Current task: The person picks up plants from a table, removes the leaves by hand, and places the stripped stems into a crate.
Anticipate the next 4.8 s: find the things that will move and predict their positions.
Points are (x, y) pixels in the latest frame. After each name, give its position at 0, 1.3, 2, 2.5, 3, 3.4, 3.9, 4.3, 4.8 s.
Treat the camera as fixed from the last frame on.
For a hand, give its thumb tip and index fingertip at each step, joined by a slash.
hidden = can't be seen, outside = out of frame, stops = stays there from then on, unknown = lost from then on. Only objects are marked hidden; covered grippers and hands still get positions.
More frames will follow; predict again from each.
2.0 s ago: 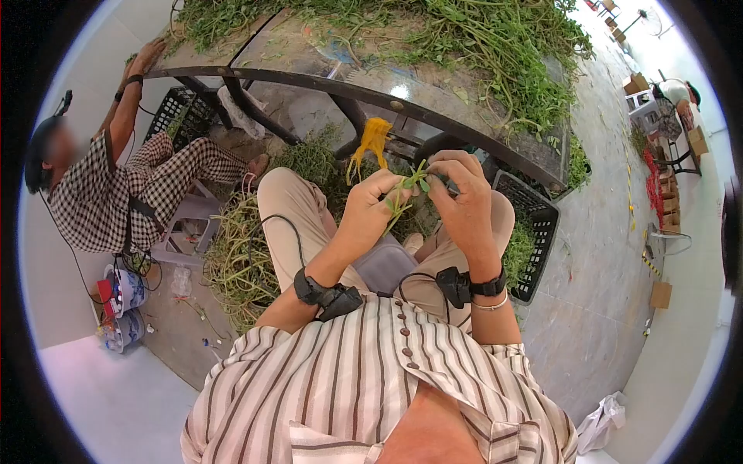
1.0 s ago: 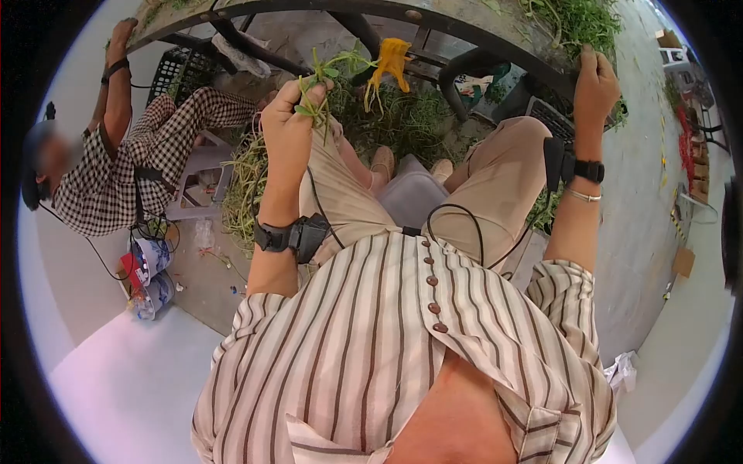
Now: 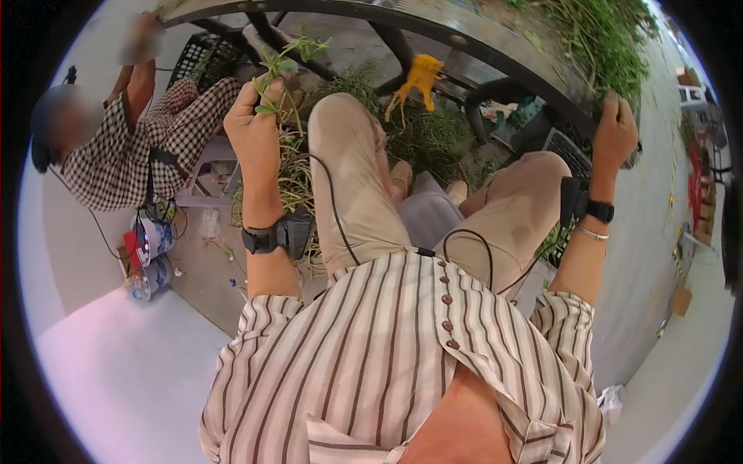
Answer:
leafy green plant sprig: (280, 67) (428, 76) hidden hidden hidden hidden hidden hidden hidden
left hand: (277, 81)/(281, 74) (424, 83)/(427, 77) (395, 112)/(394, 90) (341, 127)/(342, 112) (351, 132)/(349, 113) (358, 129)/(357, 115) (360, 135)/(360, 119) (361, 133)/(363, 118) (367, 133)/(368, 115)

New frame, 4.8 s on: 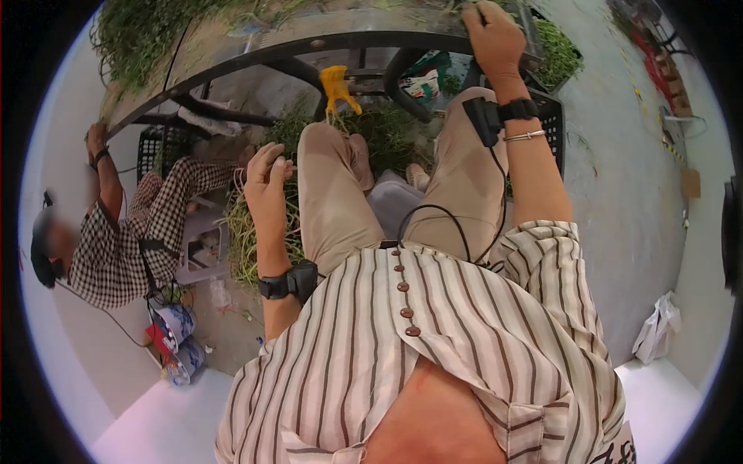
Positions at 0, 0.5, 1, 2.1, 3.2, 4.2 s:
left hand: (279, 159)/(276, 143) (278, 159)/(279, 145) (281, 162)/(280, 147) (277, 164)/(278, 150) (265, 175)/(265, 163) (270, 179)/(271, 168)
right hand: (471, 6)/(480, 15) (462, 5)/(471, 12) (460, 6)/(465, 10) stops

